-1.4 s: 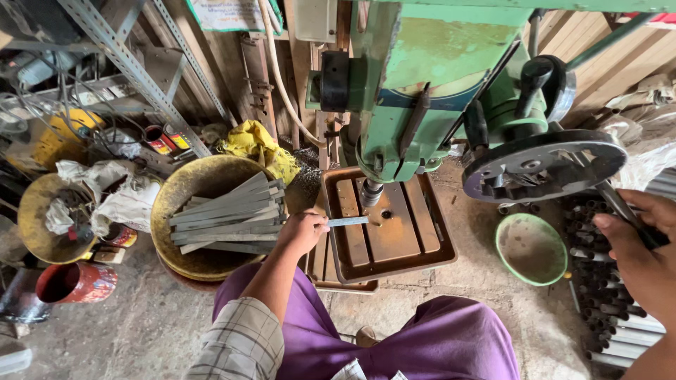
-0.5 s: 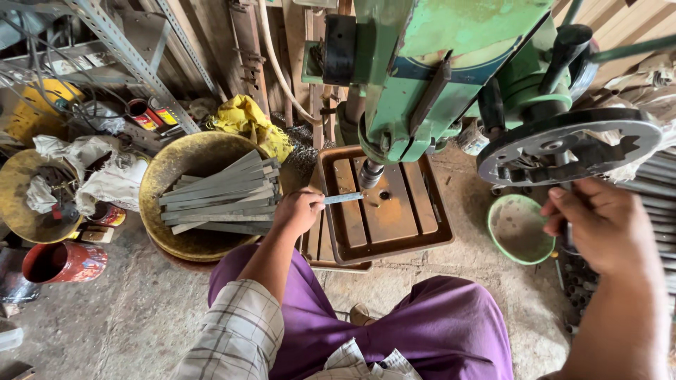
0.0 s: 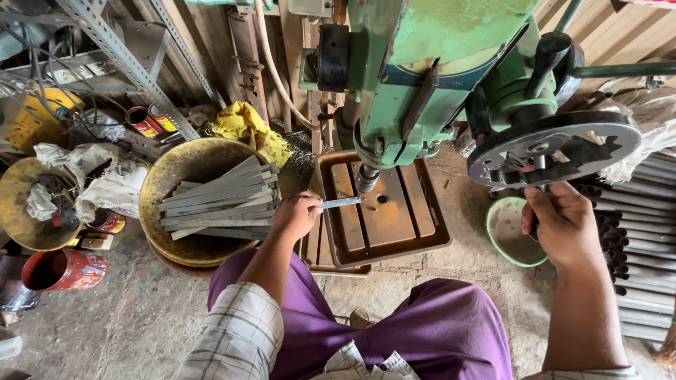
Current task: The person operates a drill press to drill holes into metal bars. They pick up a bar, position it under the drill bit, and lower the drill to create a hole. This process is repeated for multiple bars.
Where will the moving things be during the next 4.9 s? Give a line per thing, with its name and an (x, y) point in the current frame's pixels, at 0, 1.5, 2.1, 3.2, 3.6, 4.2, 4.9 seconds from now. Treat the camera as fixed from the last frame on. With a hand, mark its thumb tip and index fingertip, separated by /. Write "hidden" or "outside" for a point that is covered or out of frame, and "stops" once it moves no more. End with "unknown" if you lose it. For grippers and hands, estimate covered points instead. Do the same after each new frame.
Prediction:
spoked drill press feed lever: (566, 72) (563, 72) (562, 75) (553, 75) stops
right hand: (532, 191)/(522, 178) (523, 187)/(518, 177) (522, 187)/(517, 175) (510, 179)/(512, 166) (511, 178)/(511, 164) (507, 170)/(504, 163) (505, 170)/(503, 163)

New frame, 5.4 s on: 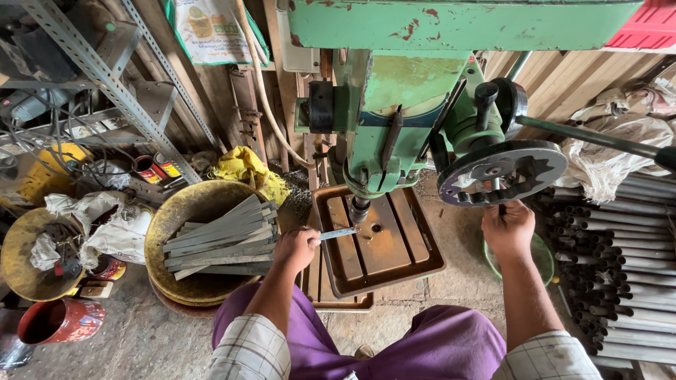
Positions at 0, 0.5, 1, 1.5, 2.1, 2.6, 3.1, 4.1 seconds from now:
flat gray metal bar: (328, 235) (329, 235) (328, 236) (328, 236) (333, 262) (296, 224) (280, 217) (329, 235)
left hand: (316, 239)/(318, 236) (316, 240)/(318, 236) (316, 240)/(318, 237) (315, 240)/(318, 237) (321, 269)/(325, 263) (303, 227)/(309, 218) (287, 215)/(280, 221) (317, 242)/(319, 235)
right hand: (486, 195)/(486, 183) (485, 196)/(485, 182) (484, 196)/(484, 184) (481, 194)/(480, 183) (522, 209)/(517, 213) (517, 208)/(512, 206) (511, 207)/(507, 211) (507, 208)/(505, 216)

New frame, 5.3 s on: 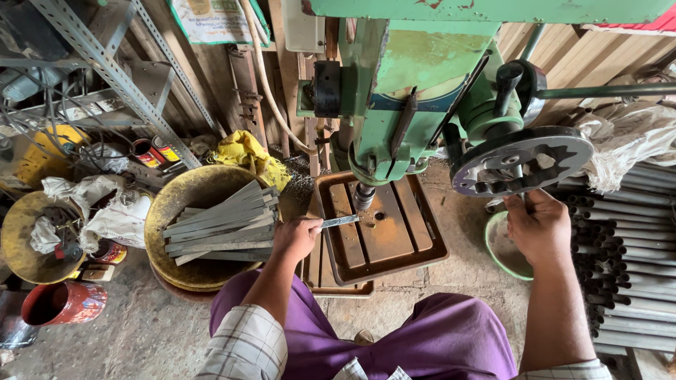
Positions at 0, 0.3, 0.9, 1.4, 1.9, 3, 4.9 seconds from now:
flat gray metal bar: (331, 223) (331, 223) (330, 222) (331, 222) (333, 223) (332, 223) (209, 286)
left hand: (316, 228)/(320, 223) (317, 228)/(321, 224) (317, 228)/(321, 224) (316, 228)/(321, 223) (319, 227)/(324, 222) (319, 228)/(322, 224) (194, 305)/(193, 306)
right hand: (508, 196)/(504, 198) (499, 188)/(500, 178) (497, 186)/(500, 175) (502, 186)/(500, 181) (503, 185)/(503, 179) (497, 183)/(497, 174) (511, 195)/(511, 197)

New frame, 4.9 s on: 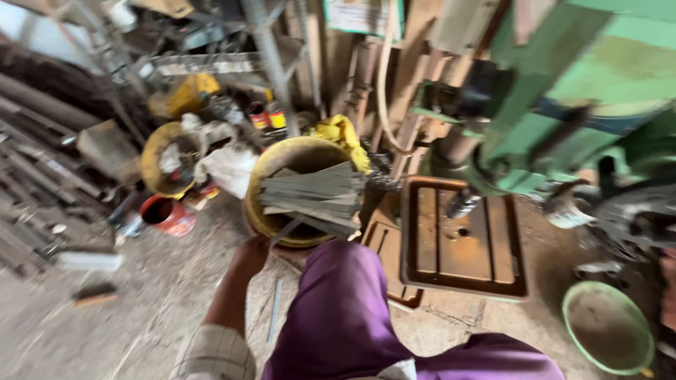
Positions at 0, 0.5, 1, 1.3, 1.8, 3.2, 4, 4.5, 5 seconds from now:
flat gray metal bar: hidden hidden (300, 200) (304, 199) (406, 216) (412, 209) stops
left hand: (269, 242)/(267, 242) (254, 259)/(256, 255) (310, 208)/(311, 209) (313, 208)/(315, 204) (391, 216)/(396, 211) (395, 209)/(403, 204) stops

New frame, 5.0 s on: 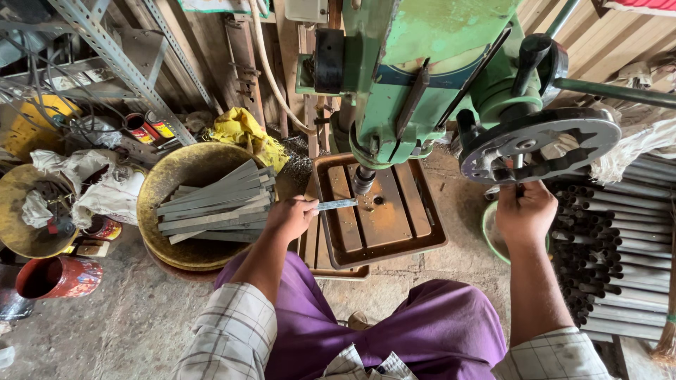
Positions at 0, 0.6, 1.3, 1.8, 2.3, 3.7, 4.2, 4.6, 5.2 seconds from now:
flat gray metal bar: (327, 206) (327, 205) (327, 205) (328, 205) (327, 205) (312, 205) (278, 177) (320, 187) (328, 205)
left hand: (316, 210)/(317, 203) (315, 210)/(317, 203) (315, 210)/(317, 204) (315, 210)/(317, 204) (315, 210)/(317, 204) (299, 210)/(305, 209) (287, 181)/(290, 186) (304, 200)/(308, 191) (312, 211)/(319, 203)
right hand: (506, 175)/(508, 163) (506, 173)/(507, 163) (506, 172)/(506, 162) (504, 171)/(505, 162) (502, 169)/(506, 159) (533, 189)/(534, 205) (524, 186)/(524, 200) stops

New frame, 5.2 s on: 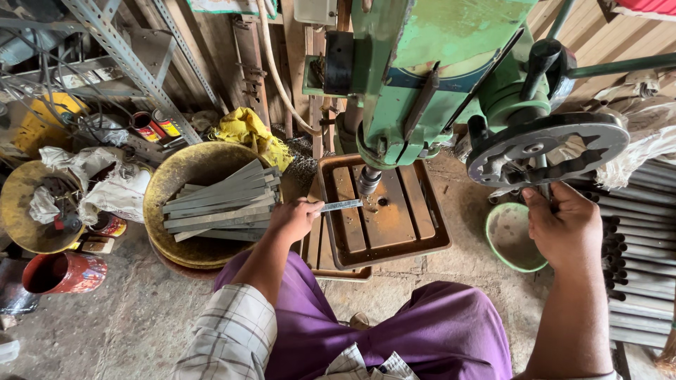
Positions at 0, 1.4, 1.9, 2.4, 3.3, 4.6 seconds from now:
right hand: (526, 192)/(531, 210) (516, 187)/(517, 185) (513, 182)/(512, 181) (510, 177)/(512, 170) (511, 179)/(510, 176) (508, 176)/(506, 174)

